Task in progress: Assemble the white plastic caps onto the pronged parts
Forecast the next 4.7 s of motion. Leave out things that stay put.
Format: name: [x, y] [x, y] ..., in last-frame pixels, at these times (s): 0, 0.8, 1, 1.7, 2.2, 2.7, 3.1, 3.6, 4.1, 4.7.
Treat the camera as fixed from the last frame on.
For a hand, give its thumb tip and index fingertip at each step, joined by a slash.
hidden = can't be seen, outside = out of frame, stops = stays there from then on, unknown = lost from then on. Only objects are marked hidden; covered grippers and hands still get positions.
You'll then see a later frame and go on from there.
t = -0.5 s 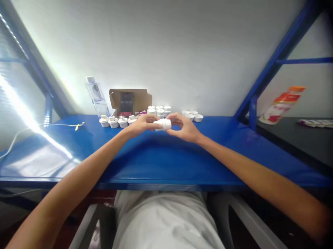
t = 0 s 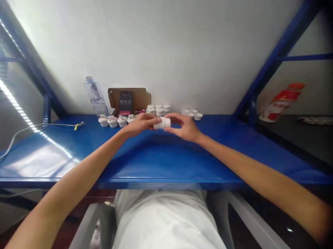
white pronged part: [158, 124] [159, 121] [157, 124] [164, 125] [169, 121] [166, 117] stops
white plastic cap: [166, 122] [169, 120] [167, 123] [173, 125] [172, 114] [167, 111] stops
white pronged part: [131, 120] [131, 120] [131, 120] [131, 120] [131, 120] [131, 120] [131, 120] [148, 128] [152, 130] [149, 124]
white plastic cap: [190, 116] [190, 116] [190, 116] [190, 116] [181, 119] [174, 122] [170, 123] [165, 128] [154, 125] [157, 124]
left hand: [163, 121]/[160, 126] [166, 124]/[164, 117] [165, 116]/[164, 123] [170, 131]/[169, 124] [145, 116]/[144, 114] [117, 116]/[108, 114] [122, 118]/[121, 114] [148, 130]/[149, 122] [156, 136]/[157, 128] [152, 124]/[153, 124]
right hand: [165, 131]/[164, 119] [166, 126]/[166, 117] [165, 132]/[164, 122] [170, 114]/[169, 126] [171, 117]/[174, 114] [178, 119]/[180, 110] [171, 121]/[168, 119] [167, 131]/[159, 125] [154, 132]/[152, 124] [156, 132]/[156, 121]

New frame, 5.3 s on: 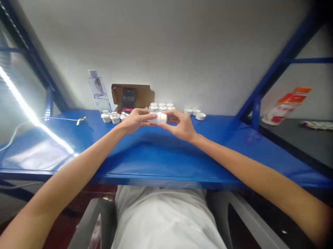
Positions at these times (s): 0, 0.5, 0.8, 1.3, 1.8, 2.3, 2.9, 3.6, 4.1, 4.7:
white pronged part: [154, 118] [158, 120] [169, 124] [177, 113] stops
white plastic cap: [162, 118] [165, 122] [173, 120] [178, 108] stops
white pronged part: [124, 117] [124, 117] [124, 117] [124, 117] [124, 117] [138, 123] [158, 128] [155, 123] [154, 124] [161, 124]
white plastic cap: [188, 111] [188, 111] hidden hidden hidden [179, 119] [159, 122] [163, 123] [162, 125] [167, 125]
white pronged part: [115, 118] [115, 118] [115, 118] [115, 118] [115, 118] [126, 123] [131, 120] stops
left hand: [158, 117]/[158, 118] [162, 121]/[159, 119] [157, 123]/[154, 117] [127, 112]/[121, 110] [125, 116]/[119, 113] [141, 122]/[138, 119] [161, 134]/[162, 123] [158, 119]/[158, 123] [157, 116]/[155, 128] [162, 121]/[160, 121]
right hand: [161, 124]/[162, 117] [164, 113]/[164, 122] [171, 116]/[177, 117] [181, 116]/[181, 113] [183, 118]/[182, 110] [177, 123]/[176, 116] [157, 129]/[158, 119] [163, 129]/[158, 119] [161, 131]/[157, 120] [164, 113]/[163, 126]

